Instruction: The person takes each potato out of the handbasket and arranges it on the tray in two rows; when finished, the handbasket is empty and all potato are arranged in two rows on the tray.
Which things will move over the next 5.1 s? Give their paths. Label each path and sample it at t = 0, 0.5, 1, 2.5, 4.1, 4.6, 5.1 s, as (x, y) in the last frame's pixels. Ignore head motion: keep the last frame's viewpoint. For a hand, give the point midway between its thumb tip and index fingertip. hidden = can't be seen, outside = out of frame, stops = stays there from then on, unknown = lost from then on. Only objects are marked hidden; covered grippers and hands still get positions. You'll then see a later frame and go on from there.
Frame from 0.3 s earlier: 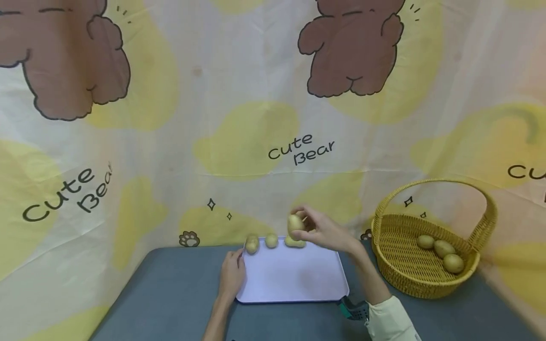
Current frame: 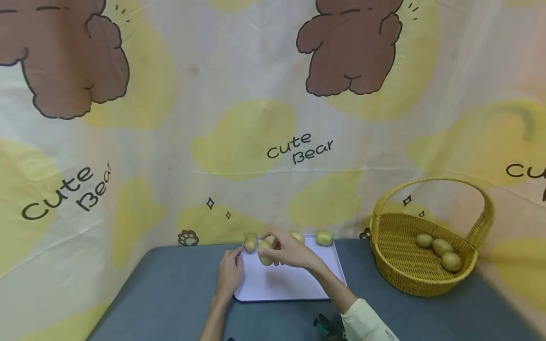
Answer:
yellow potato: (265, 253) (247, 282) (244, 286) stops
yellow potato: (451, 261) (451, 261) (451, 261) (451, 261) (451, 261) (441, 263) (431, 265)
right hand: (256, 247) (244, 281) (242, 283) (284, 238) (436, 240) unknown

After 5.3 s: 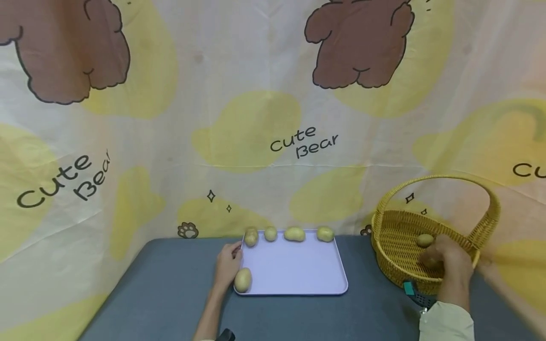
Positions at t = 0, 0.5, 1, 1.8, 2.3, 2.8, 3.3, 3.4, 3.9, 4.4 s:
yellow potato: (432, 261) (424, 224) (405, 211) (329, 213) (283, 253) (271, 283) stops
right hand: (423, 259) (419, 223) (395, 210) (322, 214) (274, 256) (267, 287) (268, 285) (269, 285) (269, 286) (278, 273)

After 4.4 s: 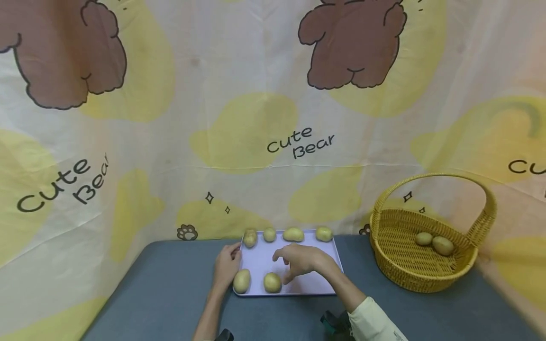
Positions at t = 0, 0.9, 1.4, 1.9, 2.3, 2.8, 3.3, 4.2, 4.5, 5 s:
yellow potato: (423, 239) (423, 239) (417, 243) (411, 247) (407, 242) (404, 228) (374, 233) (333, 242) (315, 259) (300, 283)
right hand: (276, 274) (403, 214) unknown

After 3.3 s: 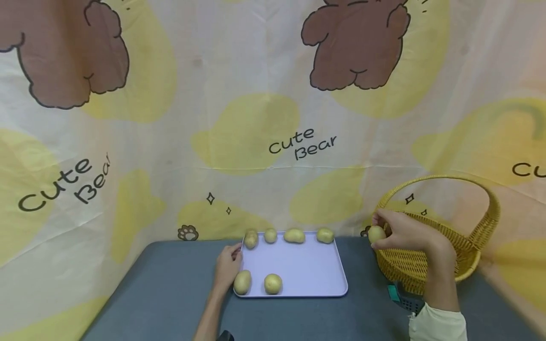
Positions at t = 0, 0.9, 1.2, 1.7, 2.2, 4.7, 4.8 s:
yellow potato: (376, 235) (335, 244) (316, 261) (301, 285) stops
yellow potato: (442, 254) (442, 254) (442, 254) (442, 254) (442, 254) (425, 249) (422, 240)
right hand: (372, 239) (323, 252) (312, 269) (300, 290) (300, 288) (418, 244) (417, 240)

